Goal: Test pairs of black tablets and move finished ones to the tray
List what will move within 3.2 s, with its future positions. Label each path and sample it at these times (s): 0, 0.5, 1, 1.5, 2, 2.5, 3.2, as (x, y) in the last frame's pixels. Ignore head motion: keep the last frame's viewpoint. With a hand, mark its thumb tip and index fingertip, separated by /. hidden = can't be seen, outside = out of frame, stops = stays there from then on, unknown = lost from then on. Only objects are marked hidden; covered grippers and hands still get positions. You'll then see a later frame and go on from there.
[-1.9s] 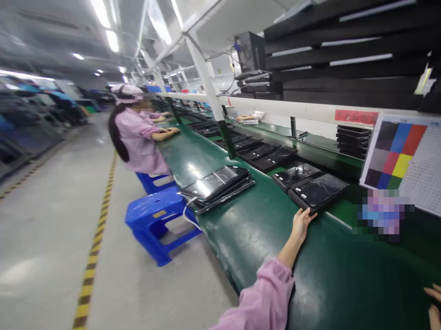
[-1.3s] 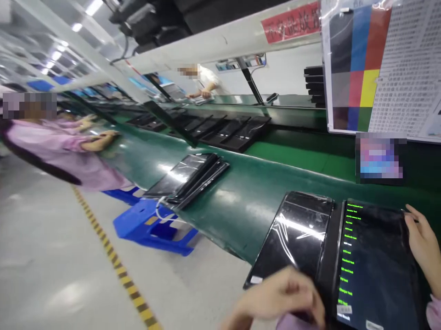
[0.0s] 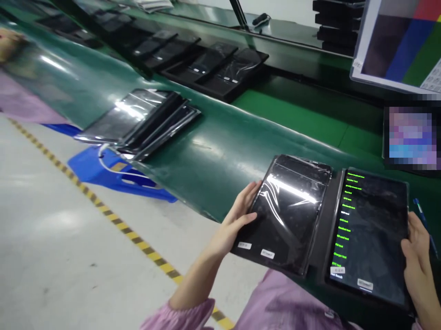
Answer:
black tablet in plastic film: (284, 214) (289, 215) (290, 215) (292, 215) (294, 216) (294, 216) (292, 213)
left hand: (255, 211)/(254, 183) (263, 208)/(259, 179) (270, 200)/(262, 176) (315, 167)/(317, 154) (329, 174)/(332, 154) (330, 174)/(336, 154) (323, 190)/(333, 157)
right hand: (401, 238)/(409, 215) (349, 235)/(344, 219) (353, 233)/(346, 220) (364, 234)/(358, 225) (404, 254)/(399, 241) (371, 212)/(368, 203) (387, 216)/(382, 201)

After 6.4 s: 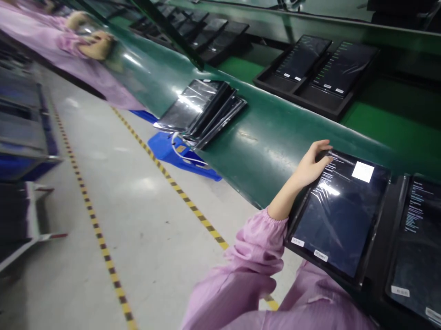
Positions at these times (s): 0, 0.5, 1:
left hand: (331, 158)/(332, 143) (385, 175)/(391, 156) (383, 174)/(391, 165)

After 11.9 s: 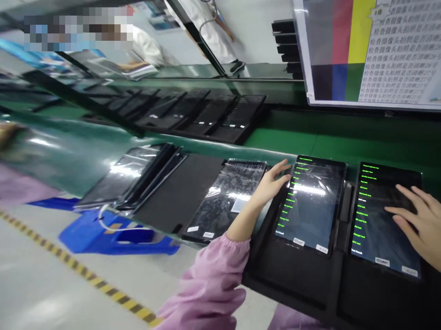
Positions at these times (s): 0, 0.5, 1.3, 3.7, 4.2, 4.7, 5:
black tablet with two white labels: (387, 220) (387, 220) (387, 220) (374, 222) (389, 218) (387, 214) (387, 214)
left hand: (291, 176)/(289, 160) (297, 167)/(292, 160) (294, 165)/(292, 159) (349, 176)/(353, 161) (288, 186)/(280, 173) (294, 197)/(282, 175) (297, 214)/(288, 178)
right hand: (394, 217)/(384, 208) (390, 193)/(380, 188) (415, 187)/(404, 177) unknown

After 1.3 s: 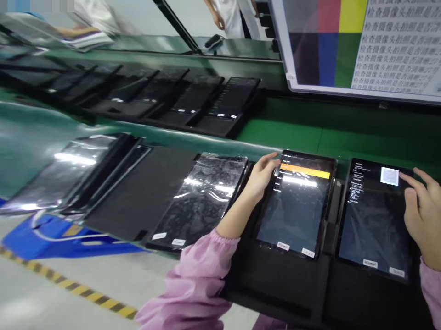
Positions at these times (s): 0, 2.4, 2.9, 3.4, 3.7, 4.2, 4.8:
black tablet with two white labels: (378, 218) (365, 224) (380, 220) (378, 216) stops
left hand: (279, 161)/(279, 154) (341, 175)/(345, 158) (272, 186)/(264, 170) (279, 199)/(266, 172) (282, 217)/(273, 177) (290, 230)/(279, 180) (279, 251)/(280, 187)

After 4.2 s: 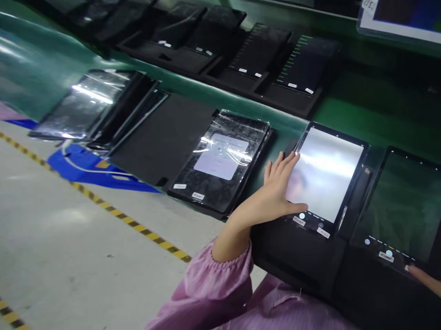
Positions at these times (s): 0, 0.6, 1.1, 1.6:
black tablet with two white labels: (325, 179) (325, 179) (321, 182) (312, 190)
black tablet with two white labels: (403, 213) (403, 213) (404, 215) (401, 223)
left hand: (307, 207)/(302, 155) (292, 223)/(304, 161) (304, 146)/(304, 135) (304, 122)/(303, 136)
right hand: (407, 261)/outside (395, 262)/(436, 215) (435, 208)/outside outside

